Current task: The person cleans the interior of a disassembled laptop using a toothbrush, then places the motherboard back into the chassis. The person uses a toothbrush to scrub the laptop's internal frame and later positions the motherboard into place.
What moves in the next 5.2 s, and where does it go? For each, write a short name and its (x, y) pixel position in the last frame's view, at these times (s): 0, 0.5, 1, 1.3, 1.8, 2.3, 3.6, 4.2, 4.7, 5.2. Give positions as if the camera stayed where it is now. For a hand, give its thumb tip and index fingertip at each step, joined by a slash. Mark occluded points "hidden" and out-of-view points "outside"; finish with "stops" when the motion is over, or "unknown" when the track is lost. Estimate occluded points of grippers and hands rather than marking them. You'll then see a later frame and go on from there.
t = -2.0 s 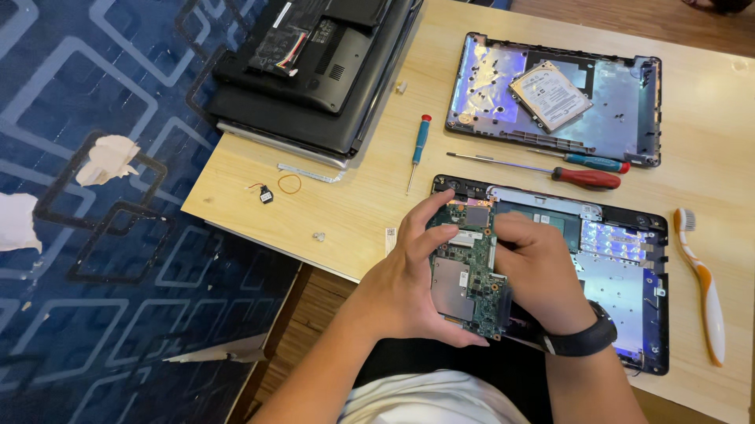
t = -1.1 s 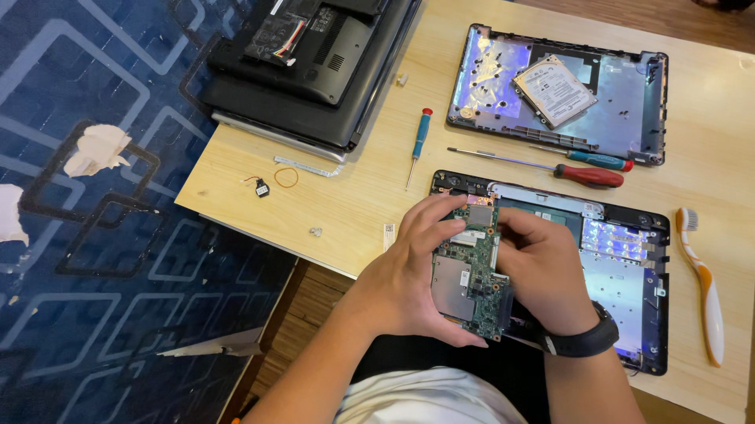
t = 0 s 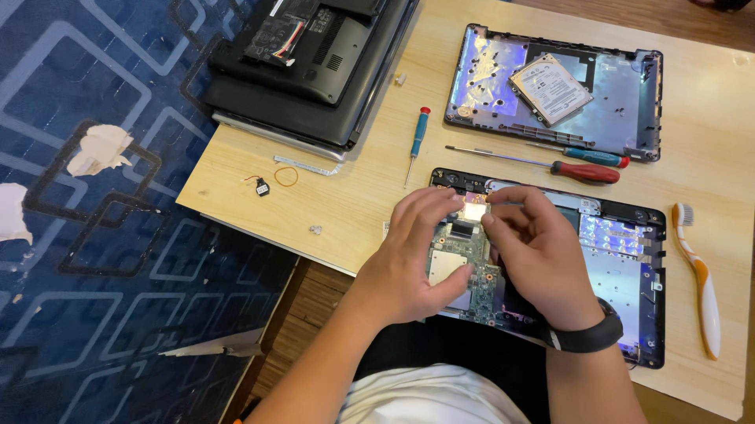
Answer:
green laptop motherboard: (461, 259) (462, 258) (459, 255) (460, 253) (458, 247) (458, 245) stops
left hand: (466, 268)/(463, 206) (462, 229)/(464, 213) (467, 217)/(470, 209) (461, 217)/(466, 203) (409, 245)/(420, 224) (426, 303)/(428, 229) (427, 304)/(415, 278) (422, 294)/(420, 254) (437, 277)/(431, 236) (425, 273)/(437, 225)
right hand: (487, 218)/(489, 206) (491, 214)/(492, 194) (464, 297)/(486, 230) (460, 313)/(488, 237) (459, 304)/(490, 236) (479, 307)/(491, 246) (486, 308)/(493, 249) (475, 301)/(486, 251) (460, 295)/(475, 238) (486, 290)/(480, 243)

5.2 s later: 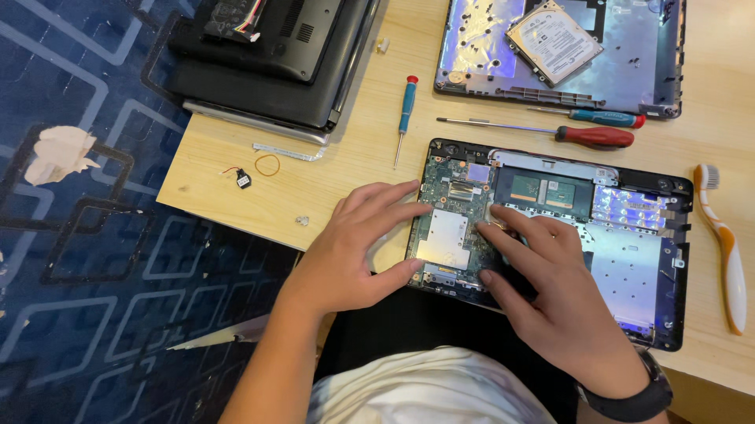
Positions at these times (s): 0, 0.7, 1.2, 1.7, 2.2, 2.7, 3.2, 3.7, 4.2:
left hand: (418, 263)/(429, 209) (415, 271)/(434, 207) (441, 253)/(442, 202) (467, 232)/(453, 168) (466, 231)/(455, 167) (464, 231)/(457, 182) (465, 232)/(457, 180) (465, 232)/(462, 172) (464, 232)/(458, 188)
right hand: (486, 276)/(478, 225) (483, 281)/(487, 220) (494, 273)/(489, 231) (492, 277)/(495, 221) (486, 221)/(468, 186) (484, 218)/(466, 184) (486, 220)/(466, 186) (491, 212)/(473, 178) (491, 218)/(465, 185)

